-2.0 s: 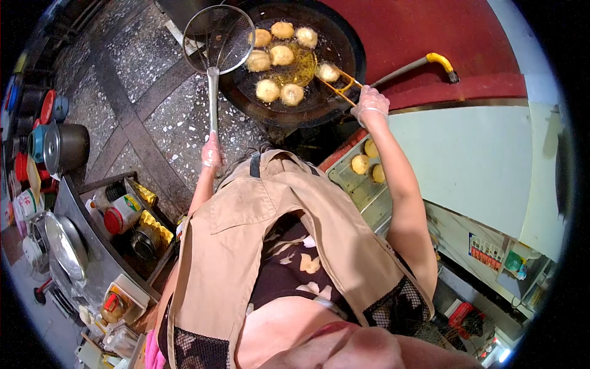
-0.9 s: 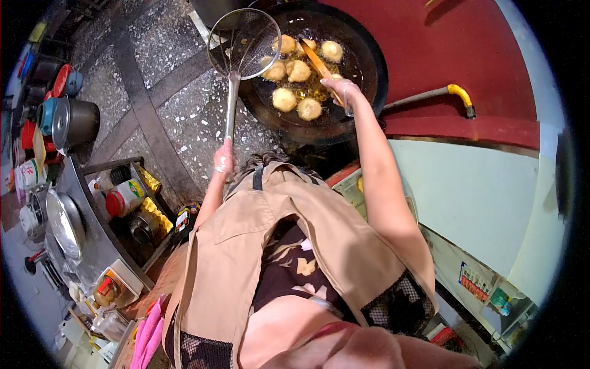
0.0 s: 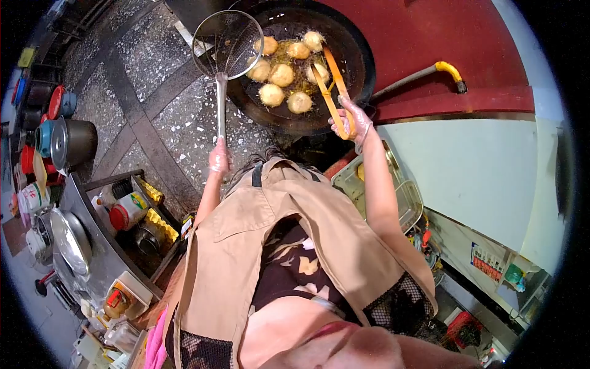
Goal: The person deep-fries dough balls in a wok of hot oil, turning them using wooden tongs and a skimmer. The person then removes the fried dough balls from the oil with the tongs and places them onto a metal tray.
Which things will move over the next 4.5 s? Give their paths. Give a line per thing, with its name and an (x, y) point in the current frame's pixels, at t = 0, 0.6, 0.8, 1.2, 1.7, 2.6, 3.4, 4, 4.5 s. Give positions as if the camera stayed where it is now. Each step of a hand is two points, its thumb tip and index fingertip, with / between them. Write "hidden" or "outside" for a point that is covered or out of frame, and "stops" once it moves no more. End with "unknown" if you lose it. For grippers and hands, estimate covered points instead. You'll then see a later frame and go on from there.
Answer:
wooden tongs: (332, 89) (285, 67) (289, 63) (290, 71) (288, 66) (318, 102) (289, 119) (290, 121) (287, 117)
golden dough ball: (266, 45) (266, 45) (266, 45) (268, 48) (273, 49) (280, 67) stops
right hand: (343, 97)/(333, 112) (293, 93)/(315, 79) (295, 91)/(317, 80) (302, 98)/(319, 86) (288, 86)/(297, 91) (324, 120)/(323, 130) (293, 141)/(308, 132) (305, 150)/(319, 126) (301, 146)/(318, 123)

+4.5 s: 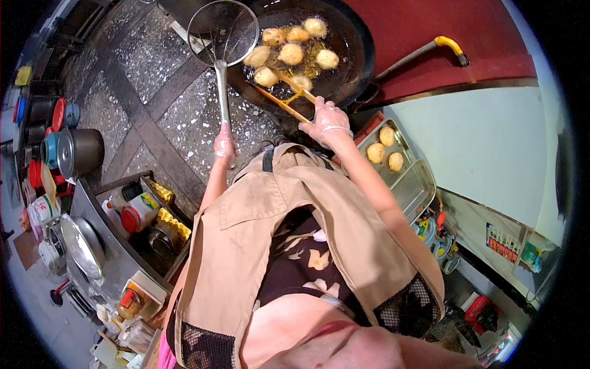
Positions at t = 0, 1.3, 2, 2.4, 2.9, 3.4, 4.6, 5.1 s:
wooden tongs: (289, 99) (323, 50) (318, 56) (315, 55) (319, 59) stops
right hand: (306, 126)/(321, 103) (328, 73)/(349, 64) (327, 82)/(347, 70) stops

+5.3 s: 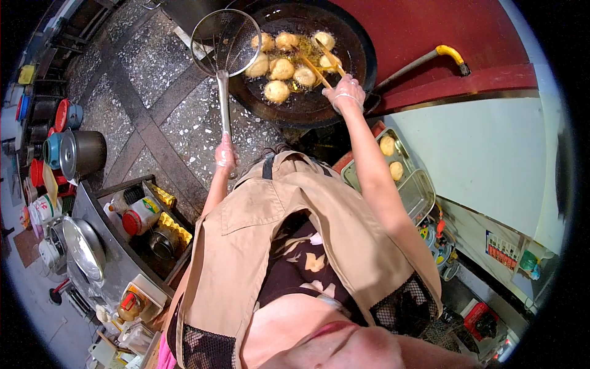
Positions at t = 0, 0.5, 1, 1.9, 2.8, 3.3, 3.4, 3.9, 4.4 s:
wooden tongs: (324, 67) (326, 68) (337, 68) (323, 58) (323, 54) (321, 52) (321, 52) (318, 50) (317, 46)
right hand: (328, 91)/(350, 80) (329, 90)/(350, 80) (335, 91)/(360, 82) (325, 81)/(349, 69) (324, 73)/(347, 64) (324, 70)/(345, 60) stops

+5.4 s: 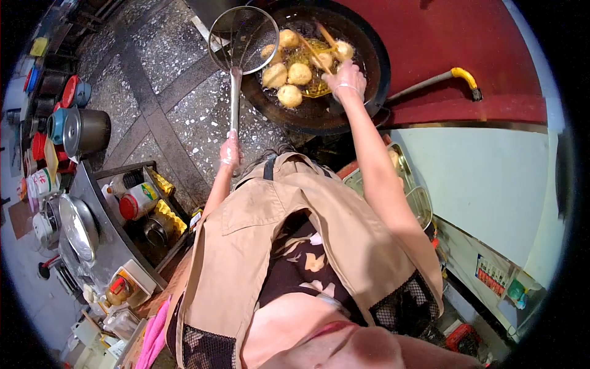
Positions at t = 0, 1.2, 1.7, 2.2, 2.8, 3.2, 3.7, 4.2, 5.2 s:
wooden tongs: (323, 50) (310, 64) (320, 67) (343, 87) (354, 110) (349, 112) (358, 106) (363, 109) (368, 101)
golden dough ball: (288, 39) (288, 39) (287, 37) (309, 48) (327, 80) (326, 81) (332, 89) stops
right hand: (329, 76)/(350, 63) (315, 84)/(333, 75) (324, 73)/(325, 81) (355, 103)/(353, 111) (360, 133)/(369, 137) (354, 138)/(371, 132) (356, 136)/(372, 134) (360, 126)/(360, 134) (363, 118)/(361, 125)

